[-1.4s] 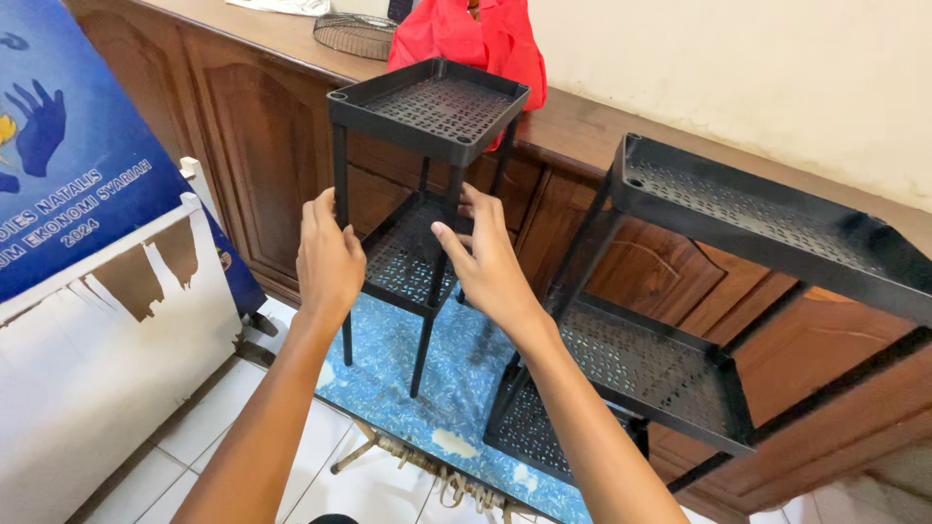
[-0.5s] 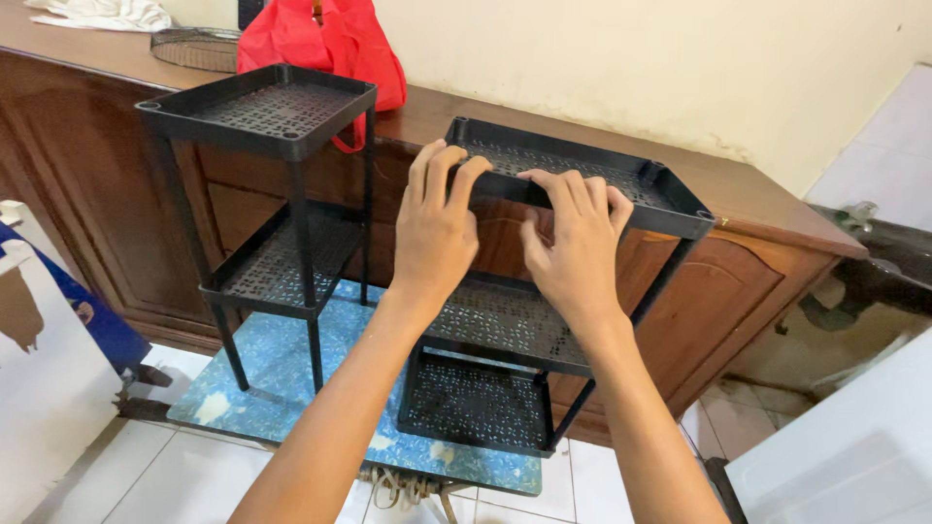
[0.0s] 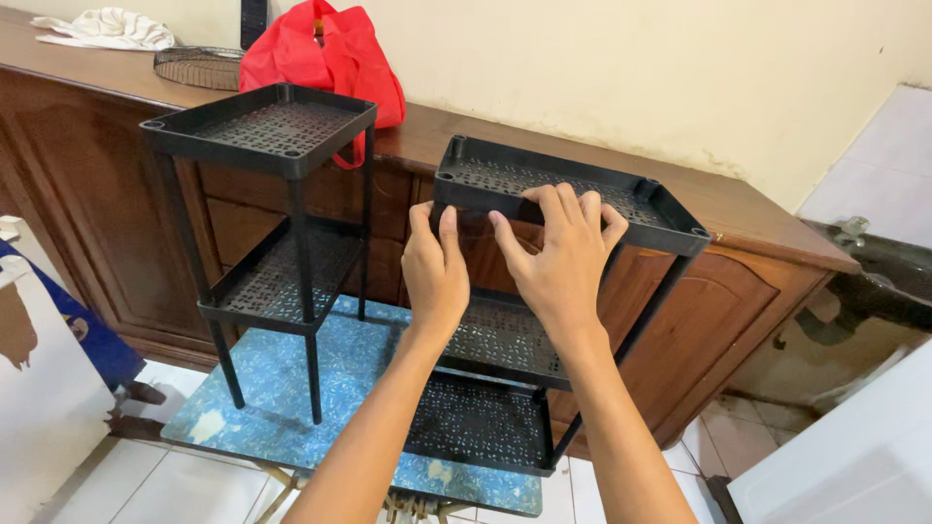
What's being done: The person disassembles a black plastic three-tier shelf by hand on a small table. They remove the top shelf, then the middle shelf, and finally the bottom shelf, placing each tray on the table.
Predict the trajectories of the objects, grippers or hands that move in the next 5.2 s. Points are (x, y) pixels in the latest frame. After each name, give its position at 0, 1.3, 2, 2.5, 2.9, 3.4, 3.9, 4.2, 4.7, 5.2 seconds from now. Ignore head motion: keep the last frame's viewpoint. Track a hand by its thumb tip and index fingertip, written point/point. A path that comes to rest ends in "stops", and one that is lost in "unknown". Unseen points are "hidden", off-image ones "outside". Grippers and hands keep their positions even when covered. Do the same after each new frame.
left hand: (448, 210)/(446, 207) (440, 208)/(459, 229) (440, 207)/(449, 225) (441, 209)/(451, 223) (428, 208)/(442, 245) (439, 211)/(449, 230) (430, 208)/(445, 235) (416, 202)/(431, 246) (435, 212)/(445, 230) (417, 207)/(441, 244)
right hand: (493, 214)/(526, 204) (469, 220)/(437, 161) stops

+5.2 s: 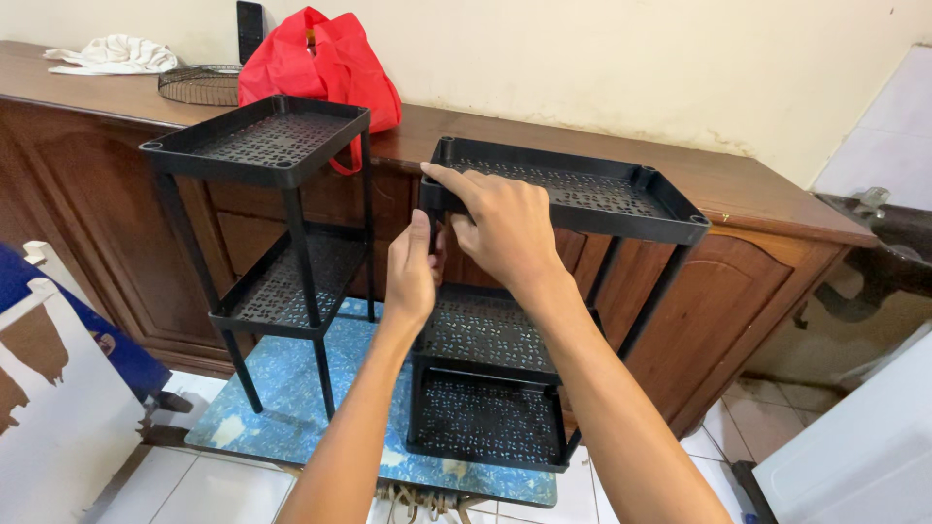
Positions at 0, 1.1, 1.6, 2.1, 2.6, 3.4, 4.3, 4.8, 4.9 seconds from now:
black perforated plastic tray: (564, 191) (571, 191) (565, 189) (554, 185) (553, 185) stops
black plastic shelf frame with two trays and upright posts: (492, 332) (495, 335) (505, 335) (518, 334) (524, 333) (507, 330) (515, 334) (508, 337) (507, 339)
left hand: (414, 209)/(440, 244) (418, 229)/(435, 261) (418, 224)/(429, 262) (433, 205)/(426, 202) (547, 198)/(532, 207) (467, 165)/(474, 166) (482, 248)/(493, 249) (467, 230)/(483, 247) (464, 228)/(482, 250)
right hand: (460, 217)/(427, 163) (461, 214)/(430, 164) (503, 223)/(492, 192) (626, 216)/(634, 216) (626, 227)/(624, 215) (528, 257)/(564, 242) (500, 240)/(504, 198) (491, 233)/(510, 209) (493, 234)/(510, 210)

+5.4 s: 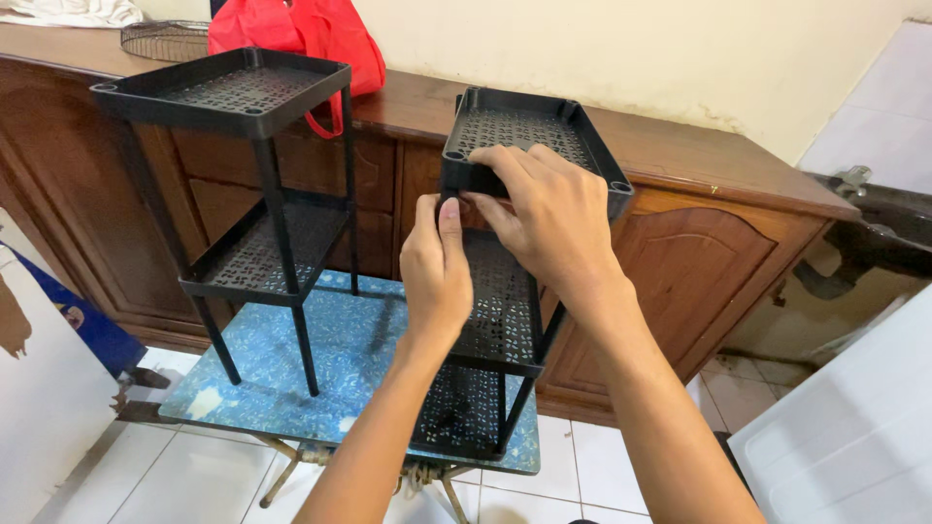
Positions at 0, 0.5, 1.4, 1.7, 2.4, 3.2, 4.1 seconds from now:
black perforated plastic tray: (530, 143) (524, 147) (530, 137) (511, 135) (500, 125) (505, 121) (519, 121)
black plastic shelf frame with two trays and upright posts: (492, 304) (483, 307) (482, 302) (477, 297) (462, 288) (470, 296) (472, 289)
left hand: (448, 204)/(460, 221) (444, 200)/(462, 237) (445, 208)/(445, 253) (425, 196)/(427, 243) (414, 157)/(389, 135) (524, 170)/(520, 153) (499, 144)/(488, 155)
right hand: (472, 195)/(479, 162) (469, 198)/(478, 159) (491, 195)/(464, 141) (560, 202)/(558, 173) (532, 200)/(524, 157) (520, 177)/(532, 152) (559, 202)/(541, 151)

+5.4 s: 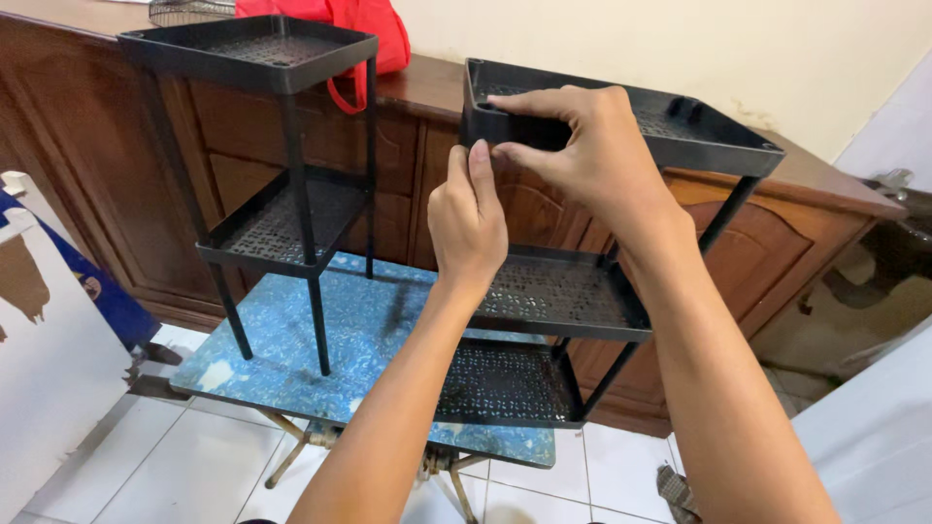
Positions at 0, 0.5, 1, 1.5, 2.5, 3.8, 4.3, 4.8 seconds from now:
black perforated plastic tray: (619, 124) (614, 124) (618, 115) (627, 120) (622, 115) (577, 108) (587, 107) (592, 102)
black plastic shelf frame with two trays and upright posts: (542, 291) (524, 293) (525, 292) (526, 295) (522, 291) (526, 287) (527, 289) (545, 297)
left hand: (479, 147)/(486, 172) (472, 151)/(495, 189) (477, 156)/(485, 166) (466, 154)/(486, 181) (457, 156)/(464, 209) (432, 130)/(429, 142) (434, 169)/(402, 126) (525, 179)/(510, 151)
right hand: (496, 153)/(495, 96) (504, 150)/(487, 98) (499, 146)/(484, 91) (501, 152)/(488, 99) (494, 161)/(487, 112) (680, 195)/(717, 151) (674, 199)/(693, 158) (633, 188)/(636, 133)

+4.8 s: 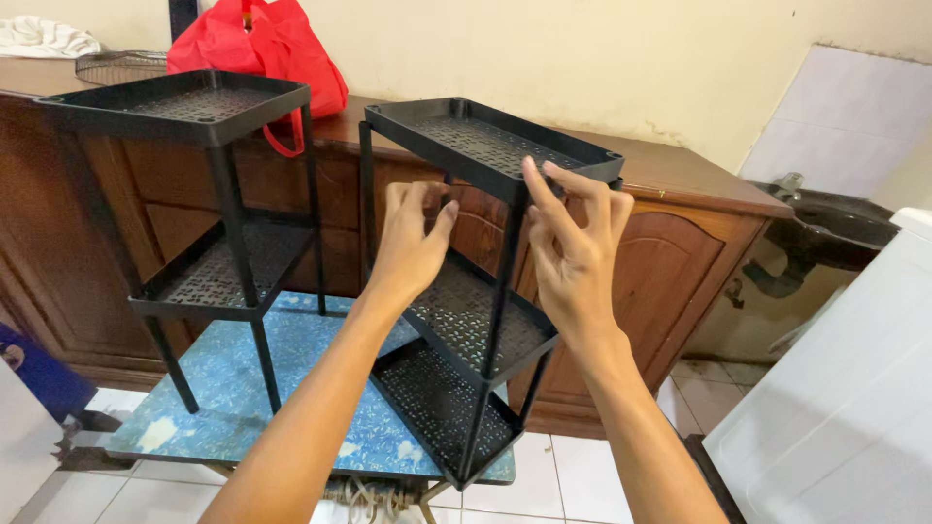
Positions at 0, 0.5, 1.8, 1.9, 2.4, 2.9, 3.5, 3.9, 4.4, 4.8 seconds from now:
black perforated plastic tray: (488, 146) (459, 144) (485, 142) (485, 141) (497, 117) (489, 125) (531, 106) (510, 92) (434, 85) (314, 78)
black plastic shelf frame with two trays and upright posts: (469, 317) (451, 313) (449, 315) (447, 314) (439, 318) (441, 316) (460, 317) stops
left hand: (451, 213)/(436, 188) (417, 196)/(435, 200) (413, 188)/(438, 231) (414, 186)/(446, 222) (420, 196)/(449, 233) (424, 199)/(451, 238) (432, 200)/(457, 244) (430, 192)/(454, 214) (375, 148)/(369, 116) (281, 140)/(244, 86)
right hand: (535, 214)/(525, 169) (439, 196)/(436, 142) (499, 194)/(476, 153) (498, 194)/(478, 154) (492, 135)/(480, 100) (494, 152)/(475, 124) (571, 132)/(578, 93) (529, 159)/(518, 136) (418, 211)/(390, 179) (418, 225)/(437, 194)

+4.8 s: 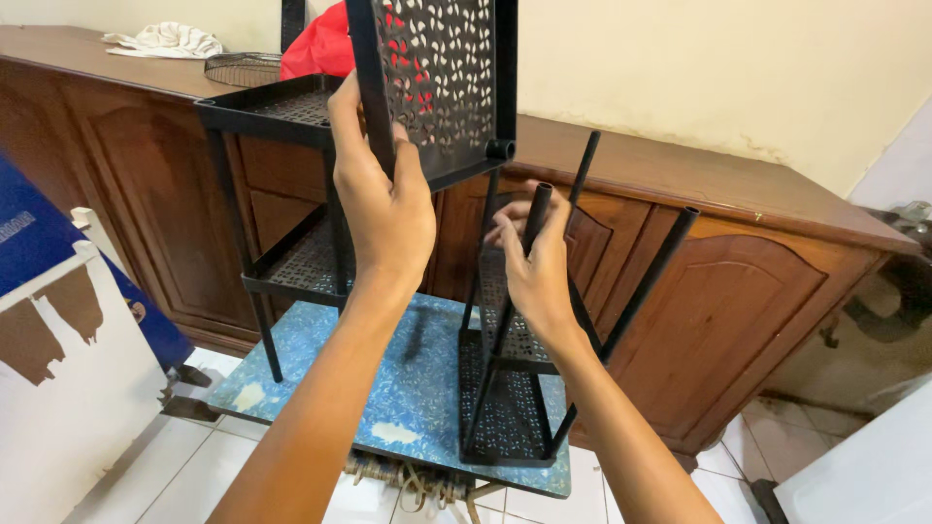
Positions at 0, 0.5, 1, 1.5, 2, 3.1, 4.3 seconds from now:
black perforated plastic tray: (435, 73) (449, 146) (434, 222) (429, 279) (425, 327) (421, 346) (413, 344)
black plastic shelf frame with two trays and upright posts: (527, 313) (532, 299) (542, 308) (543, 307) (546, 304) stops
left hand: (397, 129)/(375, 77) (403, 225)/(392, 184) (386, 275)/(377, 228) (389, 308)/(381, 277) (392, 339)/(384, 319) (427, 386)/(430, 368) (419, 379)/(419, 359)
right hand: (502, 219)/(523, 191) (469, 329)/(481, 308) (473, 333)/(483, 326) (488, 336)/(485, 309) (493, 327)/(490, 305) (490, 321)/(489, 306) (486, 312)/(483, 302)

